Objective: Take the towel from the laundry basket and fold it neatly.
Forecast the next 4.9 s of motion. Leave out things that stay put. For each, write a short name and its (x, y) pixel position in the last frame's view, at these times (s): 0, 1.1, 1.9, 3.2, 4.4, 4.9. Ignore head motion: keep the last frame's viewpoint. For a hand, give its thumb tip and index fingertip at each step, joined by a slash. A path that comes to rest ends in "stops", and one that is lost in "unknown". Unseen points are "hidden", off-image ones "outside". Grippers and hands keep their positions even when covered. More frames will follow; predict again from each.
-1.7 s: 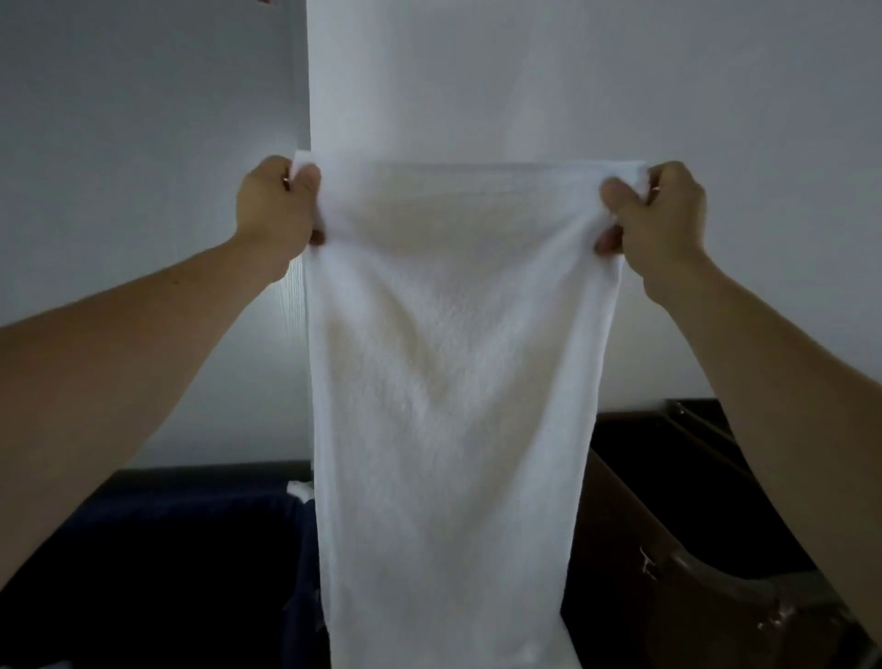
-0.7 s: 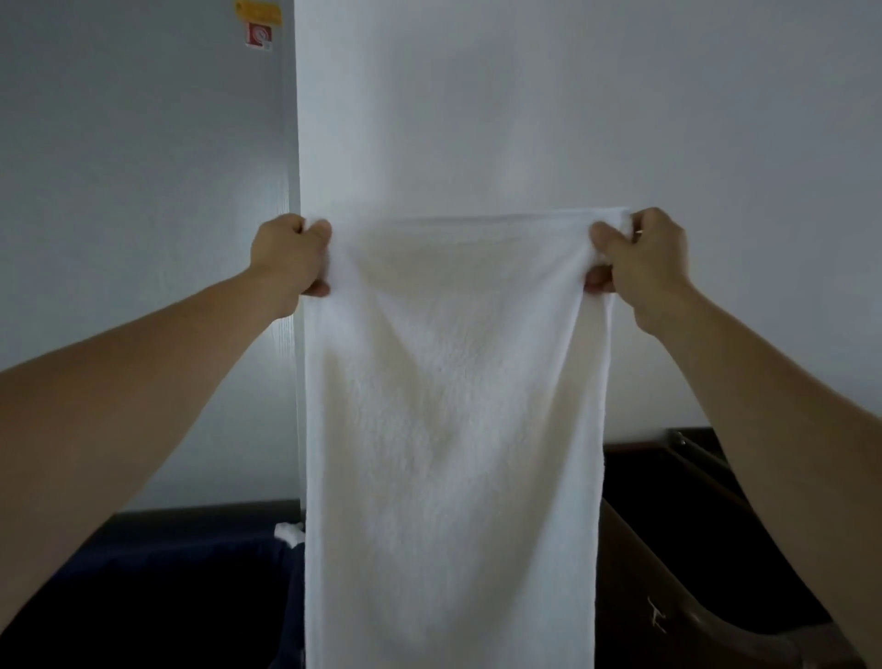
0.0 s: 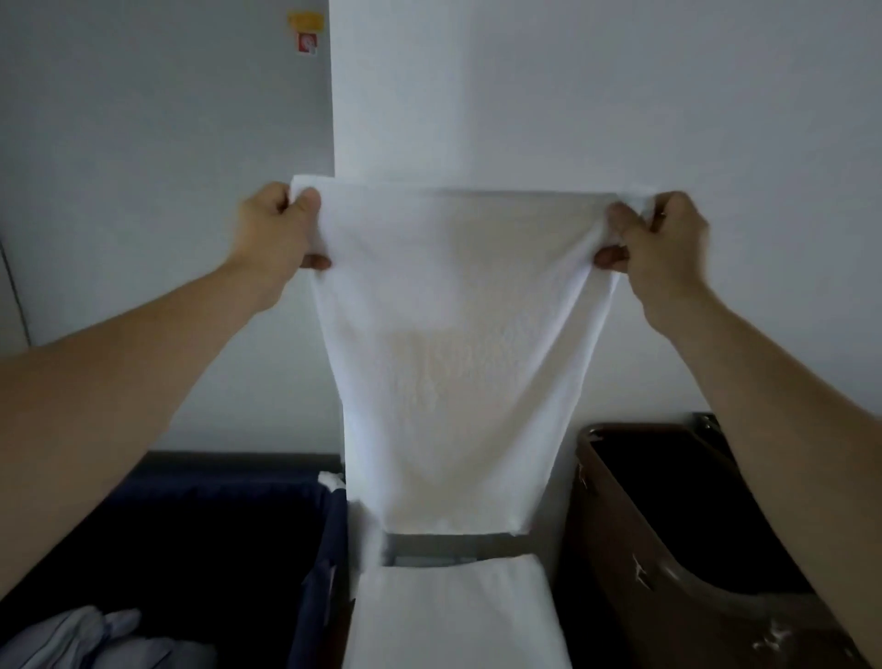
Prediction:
white towel: (455, 359) outside outside outside outside outside
left hand: (311, 194)/(310, 214) (310, 608)/(315, 616) (372, 607)/(365, 617) (376, 613)/(378, 612) (359, 580)/(368, 574) (374, 585)/(359, 583)
right hand: (613, 208)/(636, 222) (593, 624)/(600, 625) (551, 592)/(546, 620) (548, 564)/(536, 561) (544, 587)/(555, 597) (544, 592)/(553, 603)

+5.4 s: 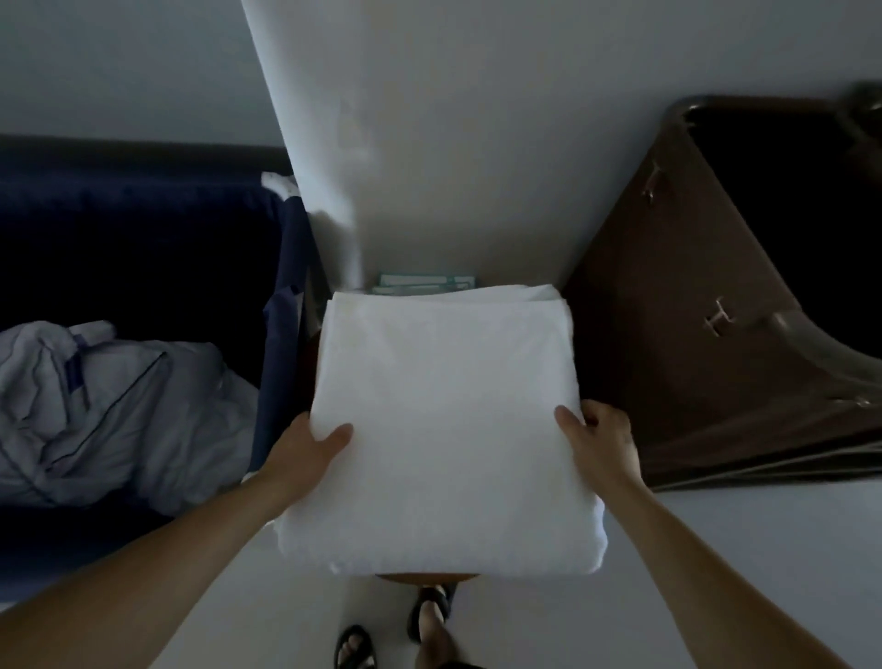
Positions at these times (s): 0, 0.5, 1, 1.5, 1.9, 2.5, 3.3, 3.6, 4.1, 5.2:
white towel: (446, 430) (448, 420) (453, 339) (457, 391) stops
left hand: (349, 422)/(330, 415) (341, 465)/(314, 480) (335, 300)/(329, 297) (350, 427)/(350, 427) (346, 428)/(336, 436) (341, 442)/(318, 457) (407, 456)/(376, 391) (424, 479)/(401, 417) (357, 396)/(334, 349) (162, 411)/(167, 391)
right hand: (558, 409)/(568, 424) (544, 488)/(560, 494) (578, 320)/(597, 281) (568, 431)/(583, 404) (575, 411)/(581, 420) (619, 408)/(597, 432) (515, 435)/(543, 387) (494, 461)/(512, 412) (426, 382)/(442, 340) (208, 469)/(228, 426)

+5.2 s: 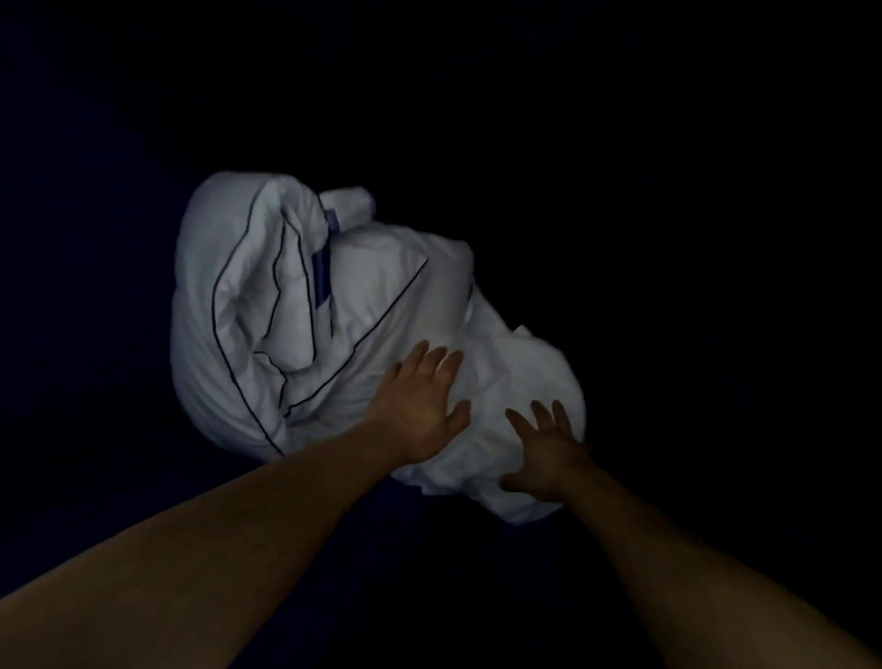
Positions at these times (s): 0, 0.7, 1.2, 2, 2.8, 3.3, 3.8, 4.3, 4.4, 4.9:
white towel: (513, 421) (494, 415) hidden hidden hidden hidden hidden hidden hidden hidden
left hand: (470, 400)/(455, 345) (476, 415)/(458, 350) outside unknown
right hand: (495, 482)/(511, 406) (511, 437)/(517, 428) unknown

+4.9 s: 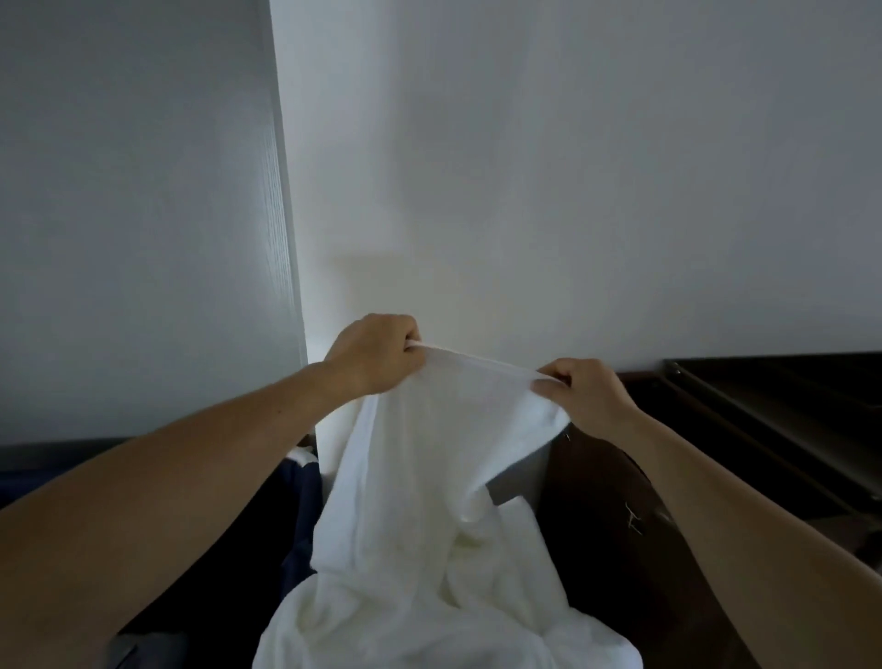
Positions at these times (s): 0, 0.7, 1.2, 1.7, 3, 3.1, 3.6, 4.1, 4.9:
white towel: (441, 531) (445, 527) (446, 527) (451, 556) (409, 556) (411, 556) (442, 562) (424, 532) (432, 542)
left hand: (414, 347)/(412, 351) (382, 384)/(377, 395) (372, 401)/(367, 403) (453, 526)/(468, 515) (400, 303)/(369, 322) (370, 299)/(341, 321) (437, 427)/(413, 436) (345, 398)/(330, 396) (389, 409)/(372, 426)
right hand: (531, 381)/(528, 387) (562, 327)/(573, 316) (496, 339)/(500, 346) (452, 339)/(455, 343) (437, 492)/(459, 490) (451, 487)/(475, 489) (444, 430)/(455, 430) (501, 433)/(514, 445) (509, 444)/(525, 441)

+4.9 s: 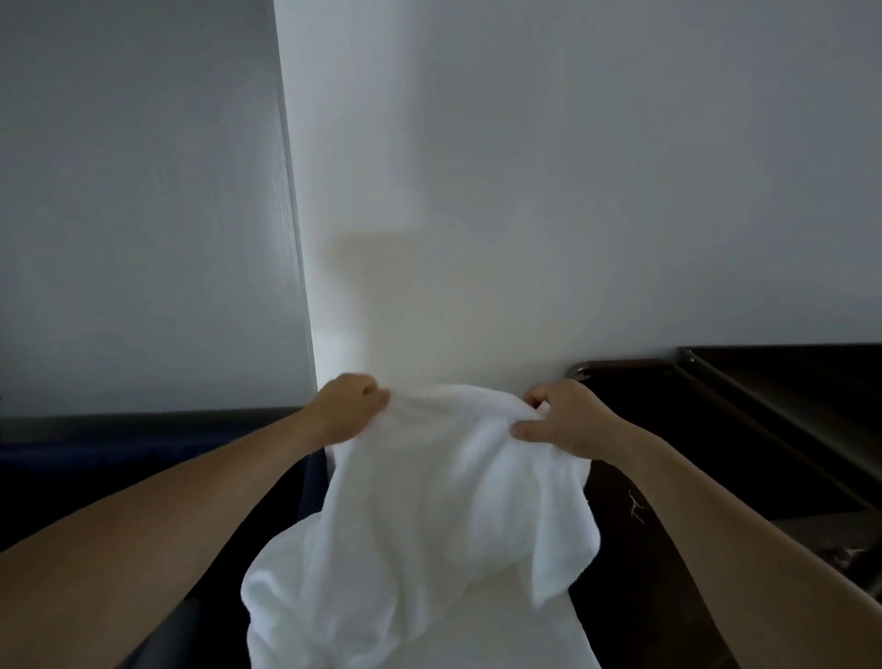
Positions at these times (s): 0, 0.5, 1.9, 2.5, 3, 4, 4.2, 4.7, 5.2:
white towel: (427, 524) (414, 536) (417, 534) (431, 525) (427, 526) (429, 541) (431, 540) (434, 536) (438, 440)
left hand: (388, 391)/(370, 408) (452, 374)/(460, 386) (471, 423)/(471, 434) (480, 372)/(488, 382) (473, 363)/(482, 383) (492, 388)/(475, 403) (480, 377)/(467, 395) (489, 384)/(475, 396) (489, 304)/(479, 291)
right hand: (508, 429)/(525, 426) (492, 471)/(477, 435) (505, 419)/(505, 399) (505, 353)/(488, 363) (500, 346)/(483, 364) (482, 374)/(483, 367) (489, 377)/(497, 362) (495, 373)/(501, 365) (559, 231)/(549, 254)

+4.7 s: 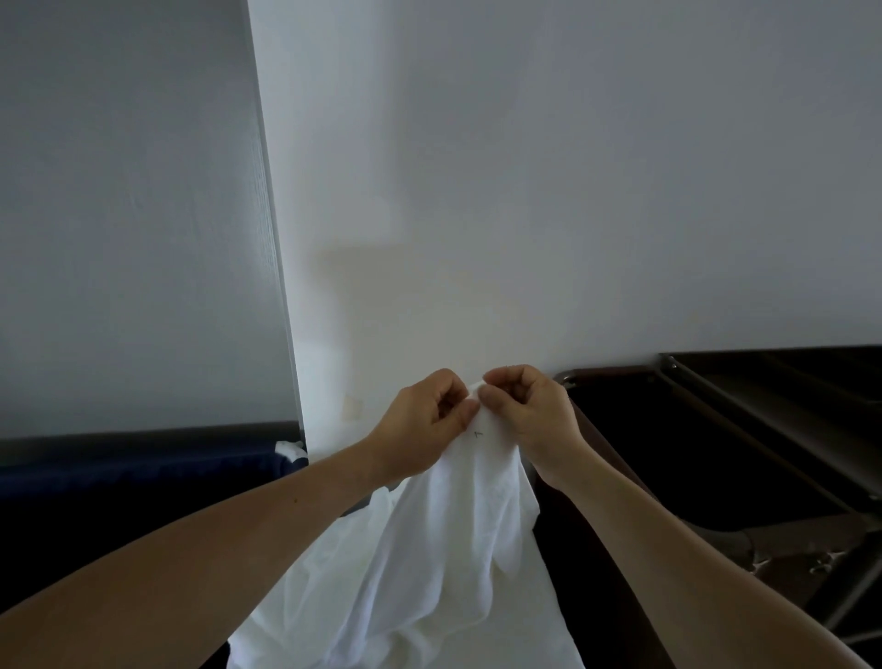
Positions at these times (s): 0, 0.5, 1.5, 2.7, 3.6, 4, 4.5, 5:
white towel: (420, 559) (422, 458) (442, 443) (498, 461) (469, 468) (446, 485) (477, 464) (472, 472)
left hand: (474, 399)/(460, 411) (472, 319)/(461, 305) (464, 356)/(437, 361) (403, 428)/(408, 439) (404, 335)/(409, 353) (483, 310)/(485, 319) (385, 401)/(420, 324) (327, 400)/(368, 406)
right hand: (480, 388)/(485, 379) (540, 245)/(531, 268) (626, 165)/(613, 182) (621, 222)/(607, 245) (588, 255)/(581, 274) (510, 301)/(511, 326) (583, 220)/(582, 249) (587, 252)/(590, 277)

